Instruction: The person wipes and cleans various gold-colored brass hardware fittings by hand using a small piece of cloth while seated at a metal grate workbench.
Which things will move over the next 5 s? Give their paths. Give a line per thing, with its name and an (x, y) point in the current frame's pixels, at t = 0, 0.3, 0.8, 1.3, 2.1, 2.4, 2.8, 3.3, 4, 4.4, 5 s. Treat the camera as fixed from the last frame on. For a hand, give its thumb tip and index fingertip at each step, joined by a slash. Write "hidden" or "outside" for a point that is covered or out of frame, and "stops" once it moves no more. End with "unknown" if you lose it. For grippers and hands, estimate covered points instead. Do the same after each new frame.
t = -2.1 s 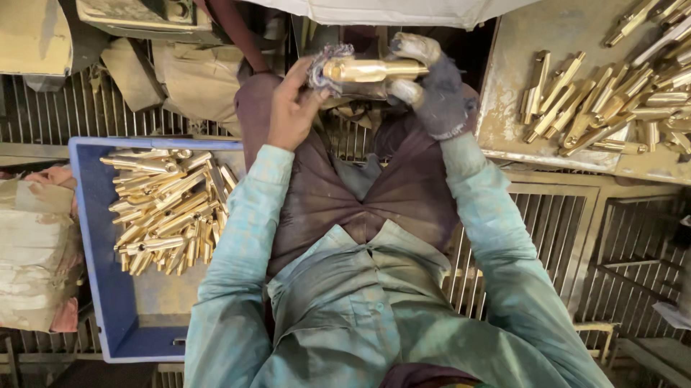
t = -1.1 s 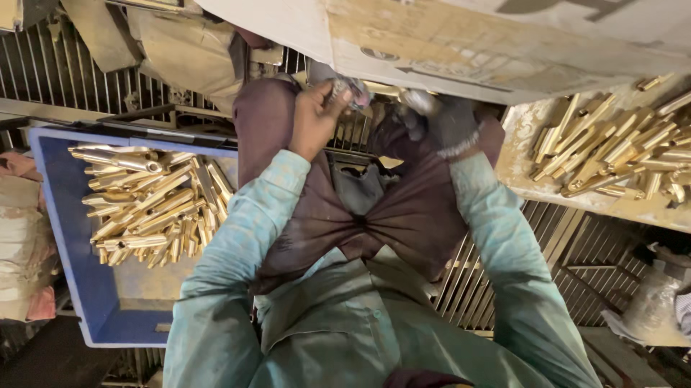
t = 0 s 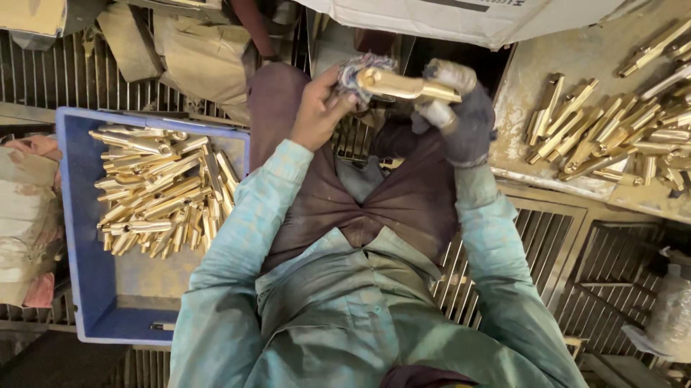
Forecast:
small patterned cloth rag: (358, 75) (360, 68) (362, 72) (302, 90) (198, 168) (266, 105) (334, 125) (414, 107) (382, 75) (395, 66) (381, 76)
brass fitting: (406, 86) (393, 66) (392, 67) (338, 108) hidden hidden hidden hidden hidden hidden hidden
brass fitting: (546, 108) (546, 108) (546, 108) (546, 108) (546, 108) (532, 91) (540, 109) (416, 132) (385, 90) (395, 87) (384, 91)
left hand: (357, 96)/(359, 64) (360, 70)/(365, 64) (358, 69)/(366, 67) (310, 117)/(307, 103) (205, 184)/(192, 176) (280, 117)/(262, 107) (323, 134)/(324, 137) (401, 119)/(405, 100) (380, 71)/(386, 70) (387, 73)/(391, 64) (375, 75)/(382, 72)
right hand: (426, 101)/(436, 71) (423, 80)/(422, 67) (422, 77)/(421, 77) (363, 115)/(355, 107) (562, 109)/(571, 115) (523, 106)/(538, 104) (552, 132)/(549, 107) (407, 171)/(401, 149) (368, 109)/(370, 103) (378, 112)/(383, 90) (369, 114)/(367, 109)

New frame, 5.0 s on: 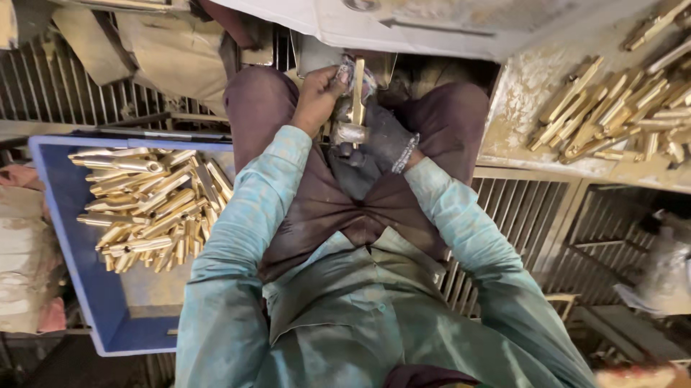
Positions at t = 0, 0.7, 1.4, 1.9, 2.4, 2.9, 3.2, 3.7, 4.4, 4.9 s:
small patterned cloth rag: (354, 79) (358, 80) (377, 101) (351, 73) (339, 70) (350, 118) (331, 99) (306, 42) (321, 33) (332, 76)
brass fitting: (357, 97) (366, 101) (381, 125) (355, 93) (355, 74) (379, 146) (365, 128) (356, 65) (359, 64) (385, 92)
left hand: (348, 79)/(354, 74) (351, 74)/(361, 73) (365, 119)/(363, 87) (350, 73)/(356, 71) (330, 72)/(334, 66) (354, 127)/(349, 112) (327, 120)/(318, 88) (325, 36)/(323, 36) (334, 34)/(331, 20) (333, 101)/(327, 70)
right hand: (341, 130)/(341, 121) (357, 117)/(349, 117) (361, 163)/(361, 129) (342, 121)/(344, 102) (349, 57)/(340, 67) (379, 200)/(383, 140) (383, 173)/(378, 131) (358, 78)/(355, 72) (359, 84)/(361, 71) (407, 111)/(416, 77)

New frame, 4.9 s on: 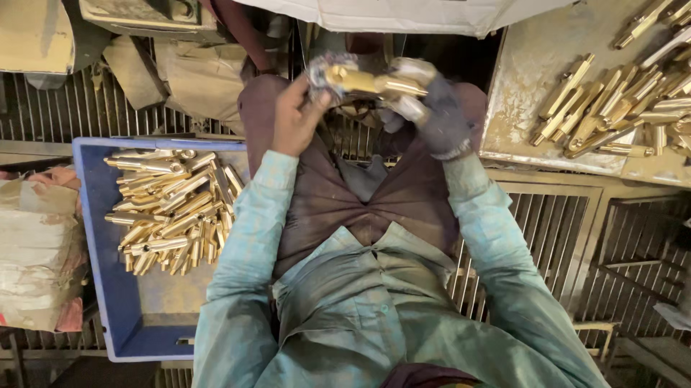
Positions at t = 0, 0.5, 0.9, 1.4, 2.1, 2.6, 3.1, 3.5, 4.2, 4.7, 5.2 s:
small patterned cloth rag: (327, 74) (318, 60) (312, 50) (333, 66) (338, 71) (330, 69) (328, 62) (328, 66) (334, 65) (328, 71) (328, 59)
brass fitting: (374, 83) (357, 69) (359, 71) (384, 67) (369, 63) (380, 71) (368, 57) (363, 64) (382, 66) (365, 63) (366, 54)
left hand: (328, 95)/(323, 69) (314, 49)/(298, 39) (321, 57)/(318, 51) (334, 82)/(328, 60) (334, 61)/(337, 64) (331, 88)/(321, 60) (328, 64)/(327, 51) (327, 58)/(329, 59) (334, 83)/(323, 52) (326, 69)/(328, 64) (327, 60)/(325, 55)
right hand: (394, 97)/(400, 66) (363, 70)/(356, 70) (376, 87)/(368, 73) (401, 76)/(414, 57) (395, 65)/(398, 59) (404, 85)/(410, 51) (392, 70)/(395, 62) (407, 69)/(408, 50) (404, 84)/(412, 45) (390, 53)/(387, 58) (384, 52)/(386, 59)

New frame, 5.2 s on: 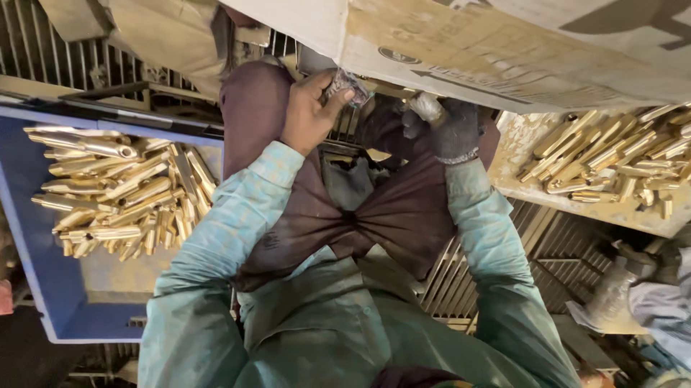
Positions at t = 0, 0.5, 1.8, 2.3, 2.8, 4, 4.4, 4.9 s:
small patterned cloth rag: (348, 89) (352, 100) (349, 86) (270, 194) (180, 243) (414, 185) (373, 166) (382, 105)
brass fitting: (393, 94) (394, 103) (378, 81) (320, 207) hidden hidden hidden hidden
brass fitting: (559, 131) (559, 131) (559, 131) hidden hidden (484, 176) (415, 210) (390, 134)
left hand: (348, 94)/(344, 82) (355, 99)/(354, 89) (349, 82)/(353, 76) (283, 216)/(262, 183) (197, 233)/(180, 241) (405, 193)/(411, 178) (380, 179)/(379, 181) (379, 116)/(383, 97)
right hand: (416, 98)/(413, 100) (420, 105)/(425, 89) (413, 95)/(406, 100) (345, 227)/(328, 204) (480, 180)/(493, 161) (521, 203)/(520, 183) (467, 268)/(450, 228) (372, 174)/(373, 146)

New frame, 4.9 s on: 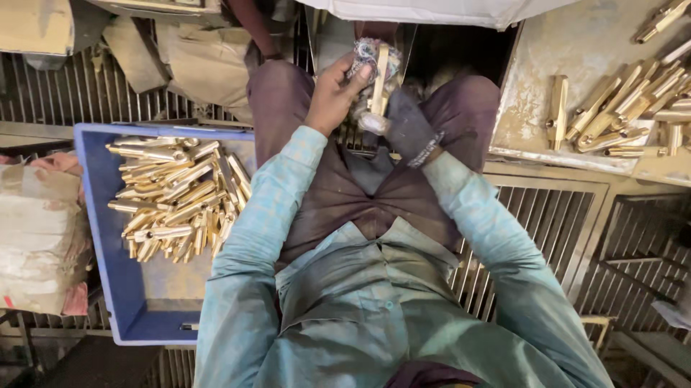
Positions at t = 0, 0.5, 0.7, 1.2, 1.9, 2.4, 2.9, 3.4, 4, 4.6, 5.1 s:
small patterned cloth rag: (373, 60) (378, 63) (374, 65) (387, 58) (369, 57) (377, 84) (405, 84) (377, 63) (366, 51) (349, 104) (339, 22)
brass fitting: (379, 82) (378, 77) (378, 77) (390, 82) (382, 62) (389, 107) (404, 109) (377, 79) (379, 58) (394, 122) (381, 47)
left hand: (369, 69)/(374, 56) (373, 61)/(378, 59) (373, 60)/(378, 62) (380, 68)/(383, 49) (369, 59)/(370, 63) (373, 94)/(378, 82) (391, 99)/(394, 68) (373, 64)/(381, 66) (364, 62)/(374, 59) (362, 118)/(357, 103) (355, 16)/(353, 15)
right hand: (363, 120)/(365, 98) (360, 107)/(364, 99) (360, 110)/(363, 102) (372, 115)/(377, 82) (380, 66)/(365, 77) (380, 154)/(376, 123) (387, 146)/(394, 105) (361, 107)/(361, 97) (378, 50)/(364, 57) (401, 161)/(416, 119) (386, 60)/(379, 46)

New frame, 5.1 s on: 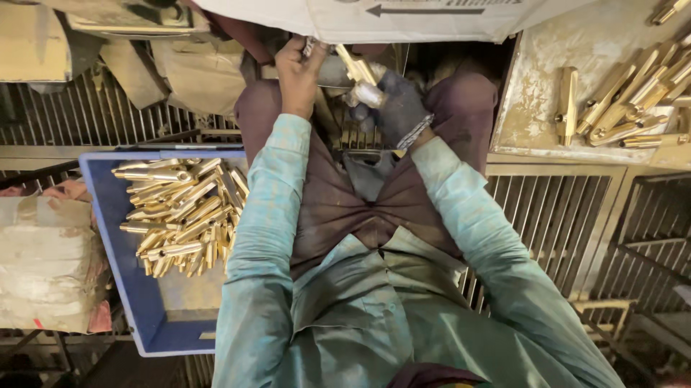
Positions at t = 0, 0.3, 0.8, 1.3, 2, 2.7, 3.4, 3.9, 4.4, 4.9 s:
small patterned cloth rag: (311, 46) (314, 47) (318, 49) (338, 98) (355, 81) (342, 69) (341, 78) (340, 69) (337, 83) (331, 69)
brass fitting: (355, 69) (361, 77) (363, 75) (392, 103) (390, 77) (392, 65) (377, 71) (392, 66) (374, 73) (376, 67)
left hand: (326, 39)/(325, 37) (322, 53)/(316, 43) (333, 48)/(330, 48) (335, 120)/(328, 89) (346, 68)/(350, 73) (345, 85)/(335, 63) (338, 69)/(338, 70) (342, 87)/(332, 61) (335, 79)/(335, 76) (333, 67)/(330, 58)
right hand: (360, 84)/(353, 68) (358, 77)/(356, 78) (364, 96)/(365, 73) (419, 124)/(425, 86) (428, 75)/(427, 61) (412, 83)/(431, 56) (420, 76)/(422, 63) (409, 91)/(414, 69) (406, 71)/(417, 69) (412, 78)/(423, 64)

